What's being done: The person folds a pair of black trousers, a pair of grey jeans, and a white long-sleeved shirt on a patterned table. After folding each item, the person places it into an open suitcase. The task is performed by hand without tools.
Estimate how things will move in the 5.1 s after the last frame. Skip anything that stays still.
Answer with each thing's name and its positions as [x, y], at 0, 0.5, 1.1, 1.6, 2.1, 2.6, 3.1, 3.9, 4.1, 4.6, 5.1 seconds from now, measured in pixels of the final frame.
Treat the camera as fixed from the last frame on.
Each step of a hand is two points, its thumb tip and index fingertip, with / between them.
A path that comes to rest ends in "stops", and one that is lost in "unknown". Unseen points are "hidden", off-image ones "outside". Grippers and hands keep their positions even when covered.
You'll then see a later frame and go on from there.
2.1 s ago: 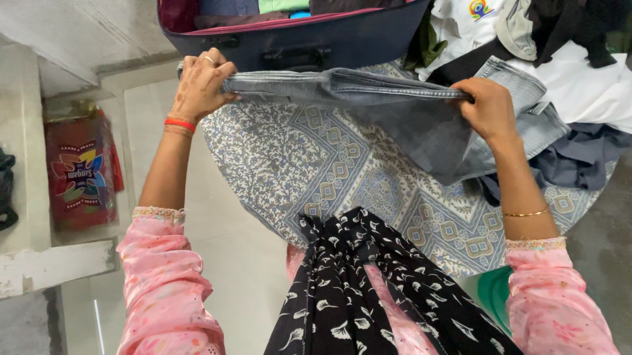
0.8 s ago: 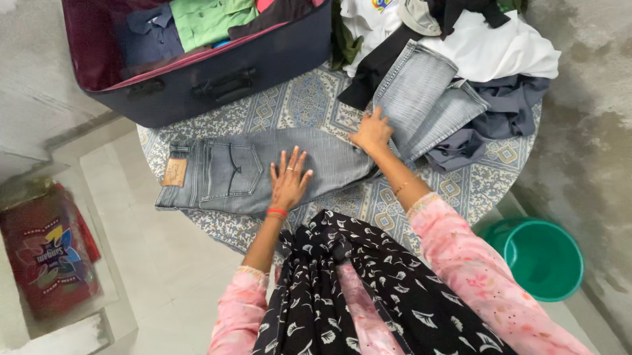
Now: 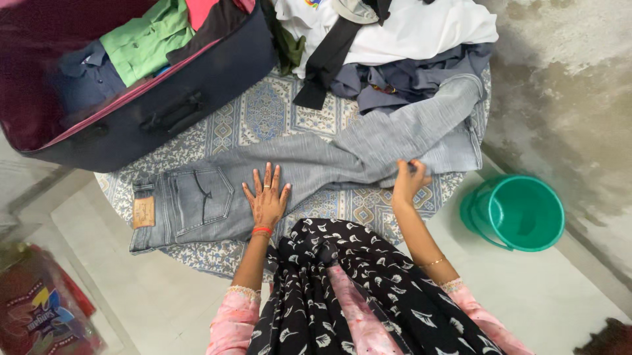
grey jeans: [316, 165] [316, 164] [318, 162] [322, 162] [316, 168] [311, 170] [309, 172] [287, 171] [282, 173] [287, 175] [281, 177]
left hand: [289, 186]/[277, 167] [291, 187]/[279, 168] [291, 188]/[279, 168] [303, 182]/[291, 160] [302, 155]/[312, 143] [217, 194]/[236, 179] [211, 195]/[212, 196] [145, 198]/[147, 203] [142, 196]/[140, 193] [177, 184]/[160, 172] [304, 137]/[293, 135]
right hand: [402, 161]/[411, 163] [441, 119]/[443, 119] [472, 126]/[472, 125] [492, 130]/[496, 126] [379, 131]/[365, 108] [350, 170]/[350, 151] [351, 183]/[347, 160] [316, 192]/[300, 177] [314, 189]/[299, 176] [317, 190]/[314, 175] [314, 191]/[323, 177]

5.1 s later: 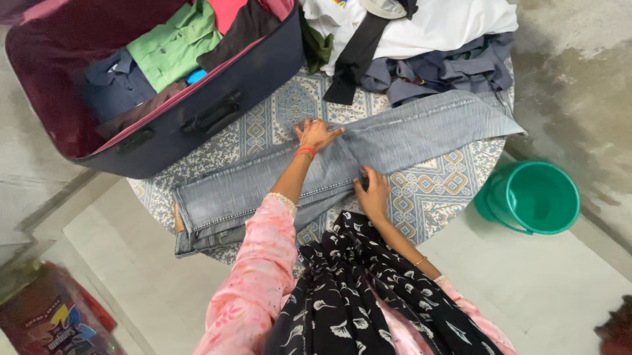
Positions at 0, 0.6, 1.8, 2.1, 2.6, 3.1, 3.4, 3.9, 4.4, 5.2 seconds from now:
grey jeans: [321, 170] [327, 163] [330, 165] [330, 163] [339, 158] [303, 174] [283, 179] [279, 186] [286, 184] [287, 188]
blue-grey garment with emblem: [439, 71] [439, 71] [439, 71] [439, 71] [439, 71] [456, 64] [426, 76] [422, 81] [426, 73] [420, 78]
left hand: [341, 130]/[328, 129] [342, 127]/[335, 118] [258, 189]/[243, 175] [325, 179]/[313, 159] [366, 161]/[356, 141] [304, 151]/[322, 143] [245, 189]/[272, 173] [296, 171]/[264, 155] [310, 169]/[276, 150] [254, 218]/[238, 234]
right hand: [356, 181]/[364, 167] [364, 181]/[364, 173] [402, 155]/[410, 144] [443, 137]/[459, 138] [460, 117]/[460, 113] [341, 146]/[349, 123] [325, 199]/[312, 177] [332, 151]/[329, 124] [341, 102]/[359, 62] [348, 99]/[359, 69]

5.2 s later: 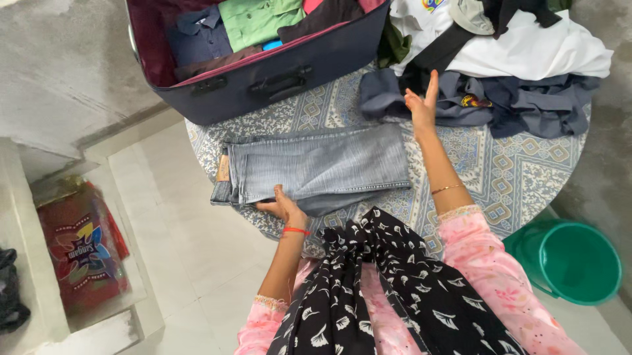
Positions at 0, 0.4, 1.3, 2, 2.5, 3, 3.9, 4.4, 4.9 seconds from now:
grey jeans: [316, 170] [315, 170] [313, 171] [305, 172] [308, 169] [307, 168] [356, 165] [313, 159] [307, 166]
left hand: [278, 187]/[258, 197] [244, 180]/[243, 180] [232, 164]/[223, 159] [240, 159]/[220, 144] [304, 174]/[290, 150] [295, 149]/[295, 133] [356, 152]/[352, 138] [259, 152]/[293, 140] [274, 160]/[266, 148]
right hand: [404, 102]/[425, 76] [374, 137]/[373, 123] [366, 135]/[374, 116] [356, 155]/[364, 131] [345, 170]/[354, 144] [386, 157]/[395, 153] [429, 140]/[432, 123] [307, 156]/[315, 130] [311, 178]/[312, 159]

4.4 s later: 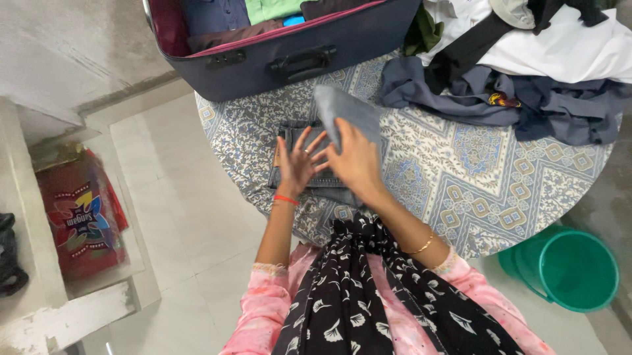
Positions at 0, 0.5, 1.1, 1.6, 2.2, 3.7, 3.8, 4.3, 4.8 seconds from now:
grey jeans: [334, 148] [323, 155] [313, 154] [317, 154] [317, 154] [315, 160] [313, 159] [284, 108] outside
left hand: [278, 137]/[311, 127] [288, 147]/[280, 134] [270, 141]/[258, 129] [312, 153]/[301, 129] [311, 151]/[299, 128] [280, 161]/[270, 140] [281, 163]/[271, 138] [241, 134]/[231, 96] outside
right hand: [331, 144]/[340, 118] [329, 168]/[331, 148] [327, 187]/[332, 158] [320, 172]/[327, 143] [323, 172]/[328, 143] [344, 160]/[347, 137] [344, 160]/[347, 135] [332, 119]/[332, 88] outside

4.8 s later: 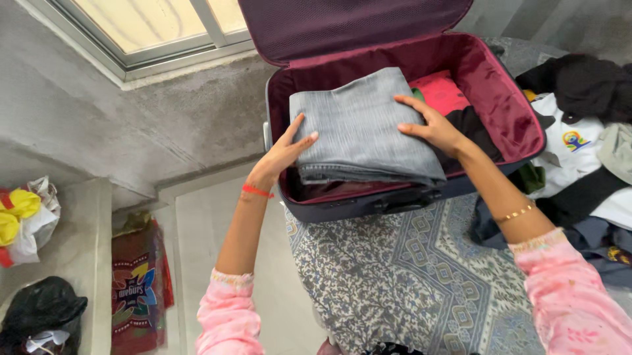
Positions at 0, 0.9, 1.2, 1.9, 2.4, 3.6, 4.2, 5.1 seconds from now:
grey jeans: [360, 133] [328, 128] [323, 132] [332, 119] stops
white long-sleeved shirt: [583, 163] [583, 163] [583, 163] [583, 163] [583, 163] [583, 163] [583, 163] outside
left hand: [316, 136]/[302, 114] [302, 142]/[290, 120] [299, 144]/[285, 124] [325, 143]/[308, 125] [326, 142]/[309, 125] [508, 131]/[497, 98] [629, 227]/[628, 195] [586, 236]/[621, 229]
right hand: [399, 129]/[395, 99] [356, 132]/[356, 110] [351, 136]/[352, 116] [336, 143]/[342, 120] [337, 143]/[343, 122] [530, 127]/[542, 99] outside [595, 270]/[584, 270]

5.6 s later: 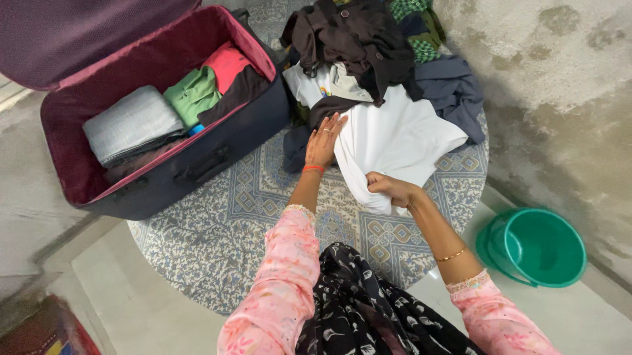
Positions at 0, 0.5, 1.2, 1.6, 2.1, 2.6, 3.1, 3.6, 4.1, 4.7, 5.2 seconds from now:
white long-sleeved shirt: [387, 143] [366, 100] [341, 79] [318, 160] [319, 169] [323, 161] [322, 166] [318, 170] [363, 87] [303, 202] [298, 199]
left hand: [330, 139]/[344, 118] [326, 39]/[329, 34] [316, 39]/[304, 24] [267, 90]/[238, 68] [326, 226]/[307, 197] [241, 217]/[230, 209] [218, 217]/[217, 222] [207, 200]/[204, 198] [243, 65]/[224, 49] [185, 224]/[174, 216] [250, 272]/[245, 265]
right hand: [369, 193]/[361, 194] [366, 169]/[364, 158] [375, 130]/[367, 119] [347, 173]/[346, 165] [344, 217]/[328, 199] [387, 157]/[382, 143] [302, 186]/[288, 161] [302, 134]/[303, 135] [458, 88]/[452, 85] [271, 309]/[257, 307] [301, 269]/[295, 271]

